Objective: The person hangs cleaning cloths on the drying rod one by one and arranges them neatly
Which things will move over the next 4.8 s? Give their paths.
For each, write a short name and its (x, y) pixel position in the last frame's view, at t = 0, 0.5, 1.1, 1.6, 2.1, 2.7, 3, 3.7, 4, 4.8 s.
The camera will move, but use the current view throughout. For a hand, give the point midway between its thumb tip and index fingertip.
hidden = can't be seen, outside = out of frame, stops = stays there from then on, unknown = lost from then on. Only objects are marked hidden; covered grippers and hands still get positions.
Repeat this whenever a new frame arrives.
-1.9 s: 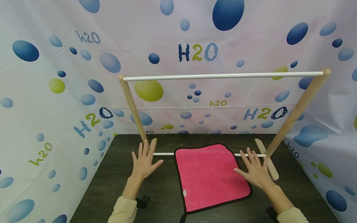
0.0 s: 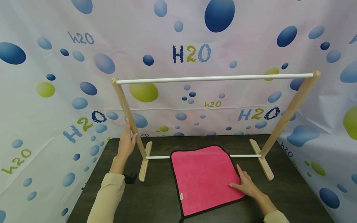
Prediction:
pink cleaning cloth with black trim: (205, 180) (205, 180) (206, 180) (203, 180) (203, 175) (211, 155) (215, 141) (220, 116) (216, 103) (221, 90)
right hand: (233, 176) (235, 176) (232, 177) (223, 166) (214, 157) (217, 140) (220, 131) (227, 98) (225, 83) (235, 60)

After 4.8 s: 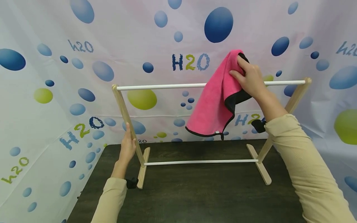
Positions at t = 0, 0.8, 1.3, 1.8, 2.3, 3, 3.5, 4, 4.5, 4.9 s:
pink cleaning cloth with black trim: (220, 96) (219, 97) (219, 97) (219, 97) (219, 97) (218, 97) (220, 94) (212, 63) (209, 98) (208, 103)
left hand: (130, 131) (131, 132) (136, 137) (160, 136) (187, 140) (194, 124) (190, 110) (168, 67) (166, 84) (165, 92)
right hand: (232, 67) (232, 69) (233, 71) (233, 69) (232, 70) (232, 69) (237, 64) (252, 45) (245, 77) (249, 92)

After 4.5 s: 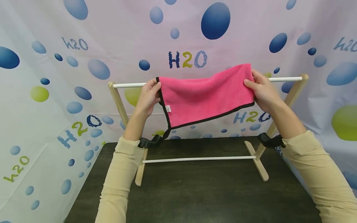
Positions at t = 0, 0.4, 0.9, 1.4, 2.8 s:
left hand: (162, 82) (162, 90) (168, 106) (156, 90) (153, 93)
right hand: (242, 74) (246, 90) (249, 92) (250, 89) (243, 91)

